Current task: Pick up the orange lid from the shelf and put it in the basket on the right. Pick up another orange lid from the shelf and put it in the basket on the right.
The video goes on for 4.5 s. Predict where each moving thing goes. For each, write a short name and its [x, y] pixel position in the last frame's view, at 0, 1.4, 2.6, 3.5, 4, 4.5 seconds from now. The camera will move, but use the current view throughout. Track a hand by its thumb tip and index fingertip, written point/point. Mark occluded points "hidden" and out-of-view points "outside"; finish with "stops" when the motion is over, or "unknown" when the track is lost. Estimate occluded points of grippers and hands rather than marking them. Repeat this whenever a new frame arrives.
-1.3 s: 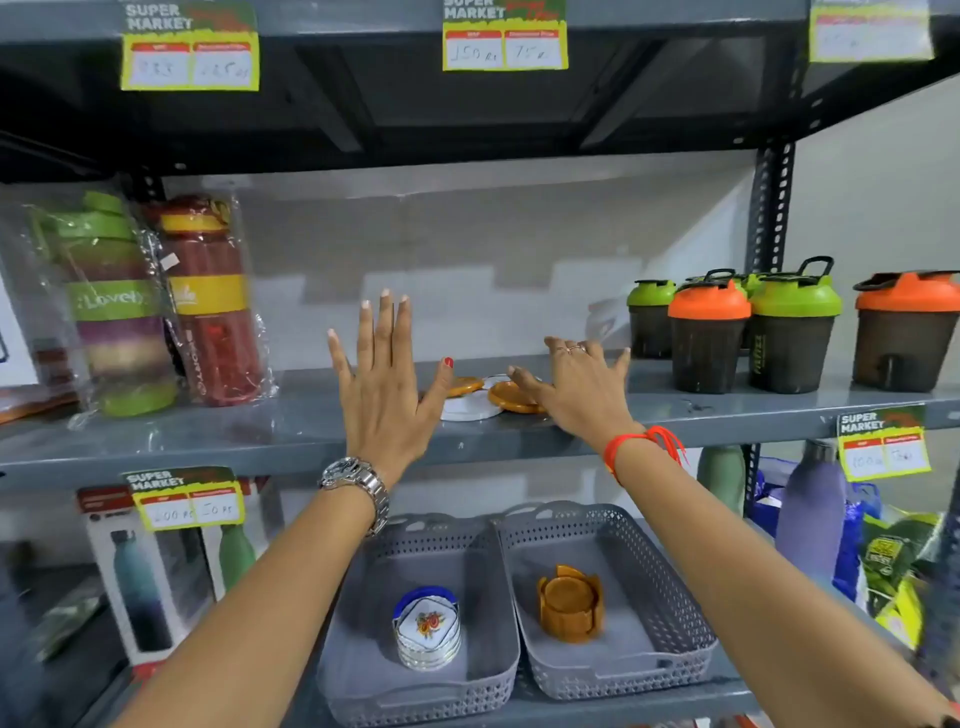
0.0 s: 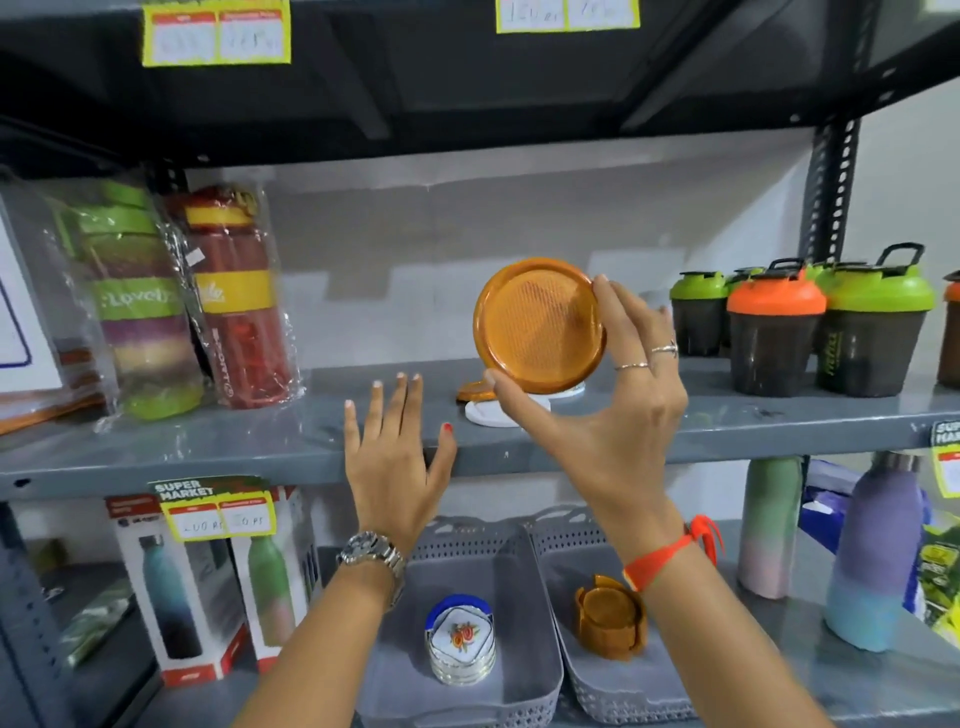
orange round lid: [540, 326] [602, 598] stops
orange round lid: [477, 392] [477, 392] [475, 393] [492, 324] [512, 309] [526, 445]
right hand: [501, 366]/[598, 284] [583, 603]/[624, 598] [473, 379]/[517, 371] [458, 356]/[533, 279] [477, 358]/[575, 266] [485, 505]/[548, 396]

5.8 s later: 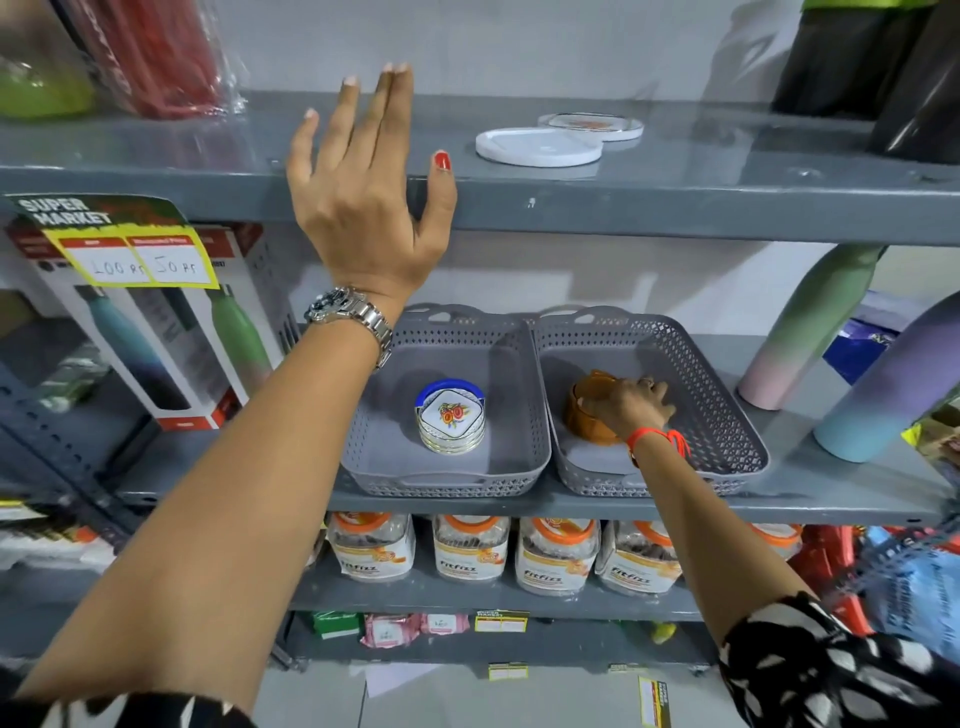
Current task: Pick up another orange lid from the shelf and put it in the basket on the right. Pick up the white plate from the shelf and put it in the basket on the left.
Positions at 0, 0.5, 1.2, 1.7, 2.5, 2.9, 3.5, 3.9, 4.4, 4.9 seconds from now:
small white floral plate: [538, 146] [538, 146] [519, 136] outside hidden outside [464, 398] [452, 423] [448, 417] [450, 406]
left hand: [428, 144]/[391, 67] [430, 138]/[392, 70] [434, 148]/[395, 93] [437, 149]/[404, 95] [435, 120]/[399, 110] [433, 155]/[402, 103] [431, 152]/[402, 97] stops
right hand: [585, 397]/[622, 389] [637, 299]/[647, 273] [478, 138]/[547, 116] outside unknown

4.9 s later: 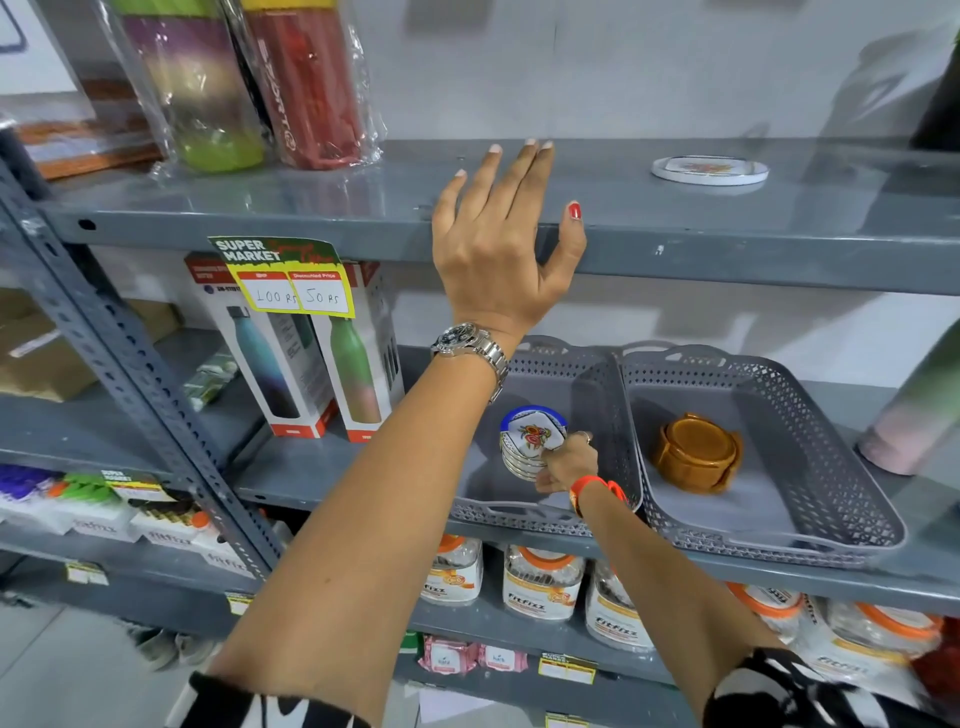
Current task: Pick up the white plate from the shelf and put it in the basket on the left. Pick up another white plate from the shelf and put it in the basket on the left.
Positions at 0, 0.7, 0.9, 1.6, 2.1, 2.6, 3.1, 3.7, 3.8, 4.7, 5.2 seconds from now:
small white floral plate: [710, 170] [710, 170] [710, 170] [698, 144] outside hidden [577, 468] [545, 440] [541, 437] [535, 425] [540, 423]
left hand: [561, 197]/[536, 148] [565, 192]/[538, 145] [563, 191]/[528, 143] [563, 201]/[530, 160] [566, 198]/[532, 163] [559, 193]/[526, 174] [562, 201]/[529, 147] [560, 199]/[528, 138] [559, 199]/[527, 138] [564, 200]/[533, 141] [562, 198]/[535, 142]
right hand: [545, 457]/[560, 453] [768, 159]/[752, 181] [715, 109]/[771, 98] [664, 159]/[744, 128] outside [754, 129]/outside [549, 488]/[583, 468] [516, 458]/[571, 412] [510, 457]/[565, 408] [523, 471]/[524, 405] [502, 448]/[539, 384]

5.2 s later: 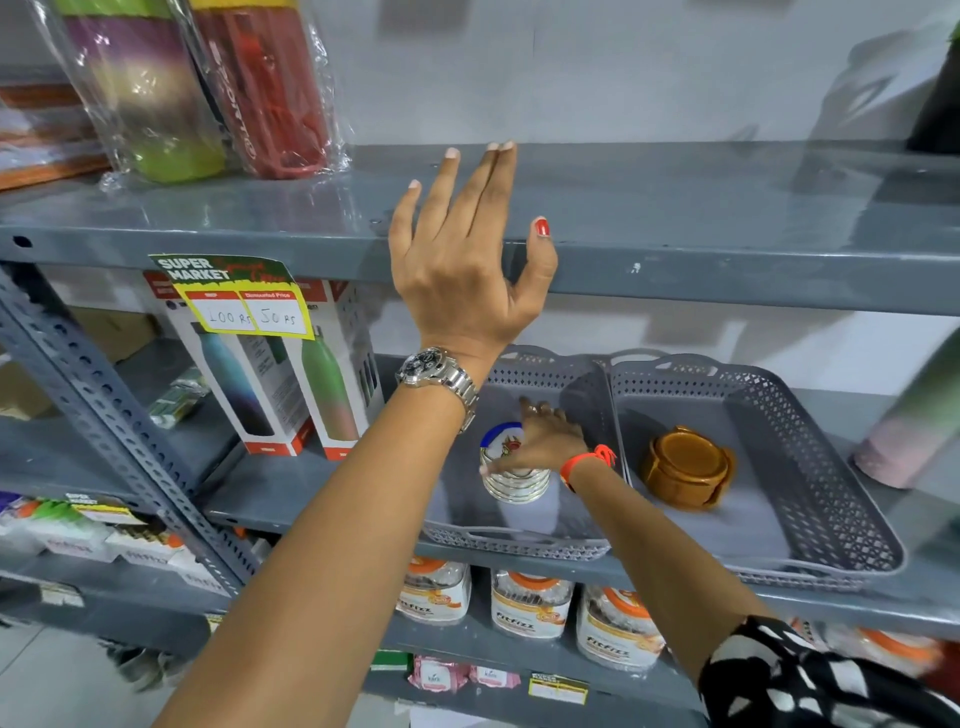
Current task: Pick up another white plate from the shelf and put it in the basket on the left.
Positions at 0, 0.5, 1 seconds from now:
right hand: [481, 467]/[522, 397] [646, 442]/[699, 437] [652, 471]/[690, 452]

